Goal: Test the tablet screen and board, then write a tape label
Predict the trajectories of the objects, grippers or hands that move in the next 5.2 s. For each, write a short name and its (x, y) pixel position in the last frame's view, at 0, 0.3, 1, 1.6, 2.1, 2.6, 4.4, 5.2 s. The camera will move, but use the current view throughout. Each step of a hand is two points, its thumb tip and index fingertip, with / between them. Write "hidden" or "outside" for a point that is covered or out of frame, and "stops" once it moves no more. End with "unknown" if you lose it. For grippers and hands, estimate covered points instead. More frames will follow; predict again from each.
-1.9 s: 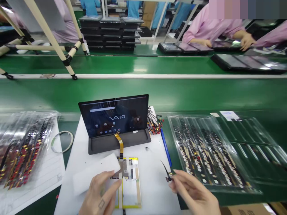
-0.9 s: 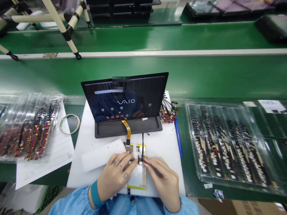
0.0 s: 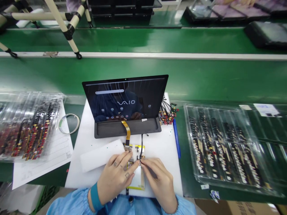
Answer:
white foam block: (102, 155) (102, 155) (103, 155) (121, 163) (142, 167) (142, 167) hidden (139, 163)
left hand: (134, 168)/(140, 161) (136, 170)/(139, 162) (101, 161)/(105, 147) (104, 170)/(112, 157) (129, 177)/(135, 160) (130, 185)/(137, 161) unknown
right hand: (145, 164)/(140, 162) (151, 162)/(144, 152) (151, 145)/(140, 134) (163, 133)/(163, 119) (177, 129)/(170, 120) (165, 131)/(163, 121) (134, 128)/(128, 120) (181, 116)/(181, 105)

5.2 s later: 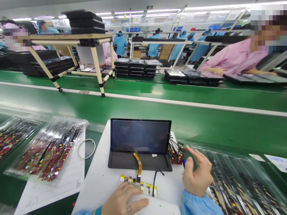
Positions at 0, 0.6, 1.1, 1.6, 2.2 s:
left hand: (141, 211)/(148, 200) outside/(150, 201) outside/(152, 200) (140, 211)/(150, 201) (140, 214)/(149, 203)
right hand: (188, 156)/(186, 146) (187, 156)/(186, 147) (186, 155)/(187, 146) (179, 153)/(182, 143) (164, 145)/(169, 131)

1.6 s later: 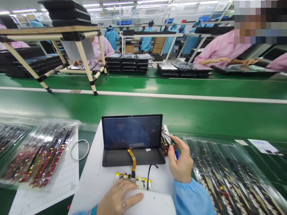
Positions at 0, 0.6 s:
right hand: (170, 146)/(173, 136) (155, 140)/(159, 125)

